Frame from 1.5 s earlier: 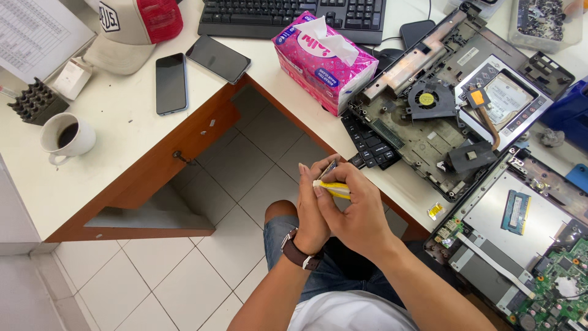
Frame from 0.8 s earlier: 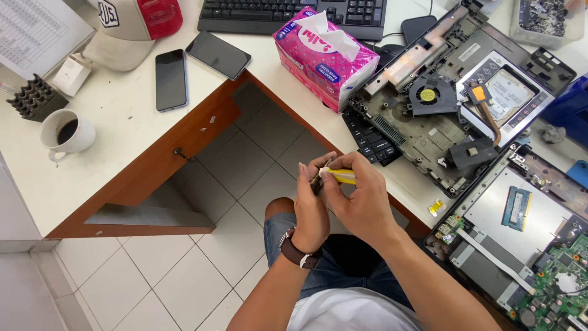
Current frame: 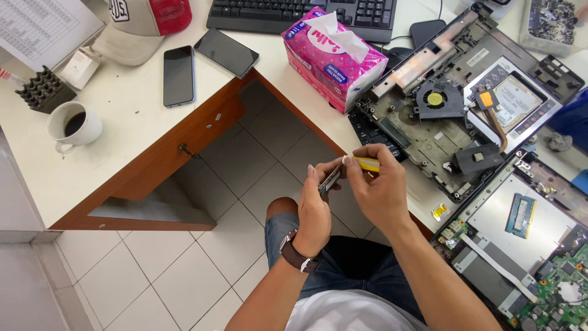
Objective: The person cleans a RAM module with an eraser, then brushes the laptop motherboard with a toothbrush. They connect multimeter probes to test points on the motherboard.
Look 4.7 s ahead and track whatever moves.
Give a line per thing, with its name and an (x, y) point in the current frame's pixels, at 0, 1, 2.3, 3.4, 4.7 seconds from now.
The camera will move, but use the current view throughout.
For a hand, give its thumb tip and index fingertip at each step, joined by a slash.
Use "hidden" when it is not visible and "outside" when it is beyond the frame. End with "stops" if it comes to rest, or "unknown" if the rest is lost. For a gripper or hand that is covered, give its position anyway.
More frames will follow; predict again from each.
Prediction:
yellow-sleeved white eraser: (363, 164) (332, 191) (443, 178) (540, 220) outside
dark RAM module with white label: (330, 180) (328, 172) (412, 181) (498, 192) (579, 203)
left hand: (315, 166)/(343, 158) (299, 163)/(336, 152) (421, 187)/(417, 167) (495, 173)/(492, 157) (544, 198)/(552, 192)
right hand: (349, 163)/(354, 157) (319, 191)/(319, 182) (412, 192)/(426, 176) (519, 199)/(506, 201) outside

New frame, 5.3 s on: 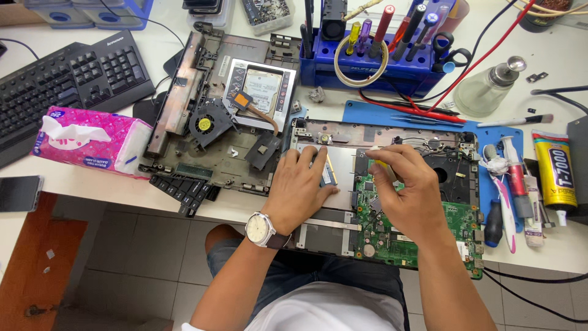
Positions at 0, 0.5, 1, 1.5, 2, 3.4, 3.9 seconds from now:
yellow-sleeved white eraser: (379, 164) (349, 180) (383, 180) (376, 181) (375, 174) (350, 161) (322, 131)
blue RAM module: (326, 172) (323, 173) (325, 173) (325, 172) (324, 169) (319, 155) (292, 129)
left hand: (336, 189)/(325, 149) (331, 189)/(322, 150) (333, 189)/(325, 151) (331, 188)/(327, 153) (331, 183)/(327, 151) (335, 173)/(301, 135) (325, 193)/(311, 168)
right hand: (377, 165)/(366, 153) (348, 183)/(335, 172) (381, 188)/(375, 161) (374, 187)/(368, 161) (372, 181)/(369, 155) (331, 156)/(327, 155) (304, 128)/(304, 130)

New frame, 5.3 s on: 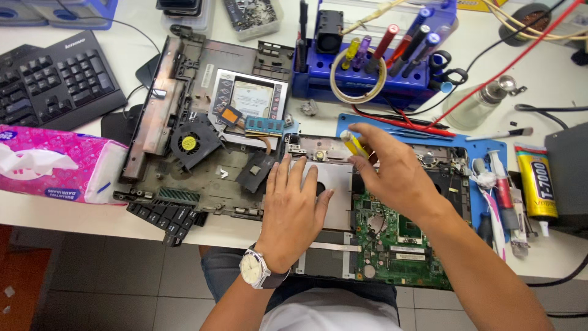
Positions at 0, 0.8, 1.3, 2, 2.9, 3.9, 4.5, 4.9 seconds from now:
yellow-sleeved white eraser: (354, 144) (356, 132) stops
left hand: (332, 191)/(315, 169) (348, 187)/(345, 166) (387, 210)/(388, 178) (381, 208)/(380, 191) (371, 204)/(376, 186) (357, 167)/(351, 151) (378, 192)/(376, 178) (376, 194)/(376, 178)
right hand: (353, 158)/(350, 126) (415, 143)/(400, 133) (431, 205)/(428, 197) (406, 178)/(405, 179) (403, 173)/(398, 171) stops

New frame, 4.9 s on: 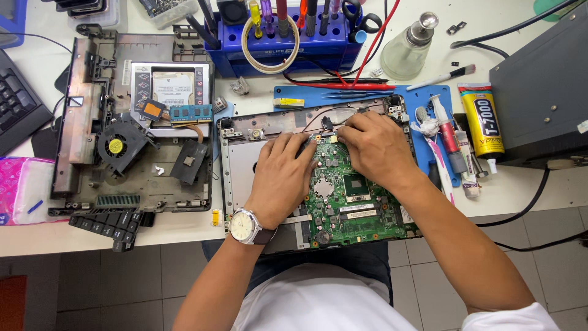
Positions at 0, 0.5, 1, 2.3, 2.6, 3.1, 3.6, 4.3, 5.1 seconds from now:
pink and white toothbrush: (440, 165) (440, 165) (440, 165) (440, 165) (440, 165) (440, 165) (440, 165) (452, 150) (474, 138)
left hand: (315, 162)/(314, 146) (312, 162)/(315, 145) (312, 162)/(315, 146) (325, 177)/(327, 157) (342, 205)/(341, 178) (344, 230)/(339, 177) (347, 216)/(342, 174) (365, 201)/(359, 167) (415, 209)/(414, 175)
right hand: (342, 135)/(342, 137) (347, 136)/(341, 136) (353, 133)/(346, 136) (375, 176)/(369, 170) (375, 177)/(370, 169) (406, 161)/(390, 154) (448, 152)/(441, 155) (449, 146)/(451, 136) (473, 165)/(459, 146)

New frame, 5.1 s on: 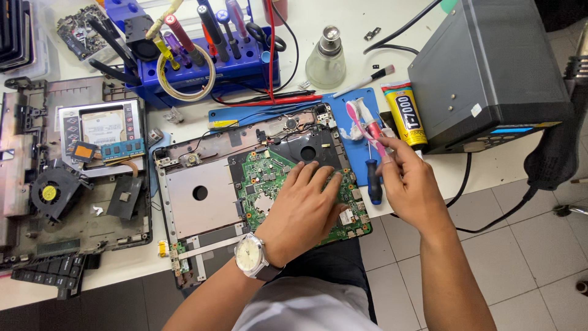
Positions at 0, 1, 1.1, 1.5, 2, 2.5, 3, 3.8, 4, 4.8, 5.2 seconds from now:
pink and white toothbrush: (370, 136) (270, 171) (277, 160) (291, 156) (306, 166) (289, 160) (266, 160) (257, 205) (259, 175) (266, 170) (255, 197)
left hand: (345, 209)/(340, 177) (267, 222)/(252, 191) (266, 223)/(252, 192) (263, 219)/(250, 191) (278, 217)/(253, 172) (273, 219)/(244, 166) (264, 227)/(239, 168) (216, 196)/(204, 157) (219, 192)/(211, 159) (238, 234)/(224, 225) (232, 243)/(221, 240)
right hand: (389, 159)/(377, 143) (298, 170)/(299, 171) (306, 160)/(308, 161) (320, 157)/(319, 154) (330, 162)/(326, 157) (310, 151)/(308, 147) (295, 150)/(293, 149) (289, 190)/(282, 194) (288, 161)/(286, 163) (301, 167)/(294, 157) (288, 191)/(281, 185)

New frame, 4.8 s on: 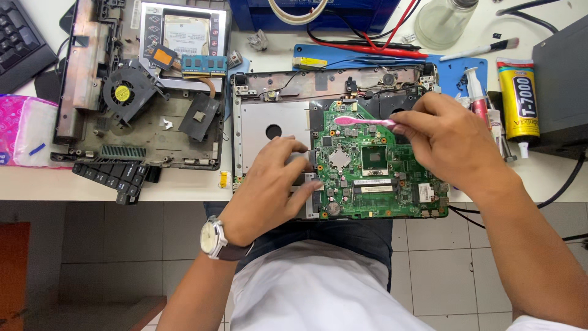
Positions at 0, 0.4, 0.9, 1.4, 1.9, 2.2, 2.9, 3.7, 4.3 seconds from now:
pink and white toothbrush: (369, 121) (347, 148) (363, 164) (355, 181) (360, 202) (361, 205) (371, 213) (286, 220) (391, 213)
left hand: (320, 183)/(305, 170) (306, 190)/(295, 185) (314, 197)/(309, 159) (312, 199)/(310, 166) (317, 199)/(314, 166) (316, 199)/(314, 165) (321, 193)/(319, 157) (226, 201)/(243, 151) (313, 216)/(302, 171)
right hand: (398, 128)/(392, 116) (373, 151)/(366, 144) (398, 162)/(386, 158) (391, 174)/(376, 172) (391, 201)/(385, 200) (400, 194)/(383, 197) (412, 200)/(398, 203) (320, 215)/(311, 212) (418, 206)/(417, 201)

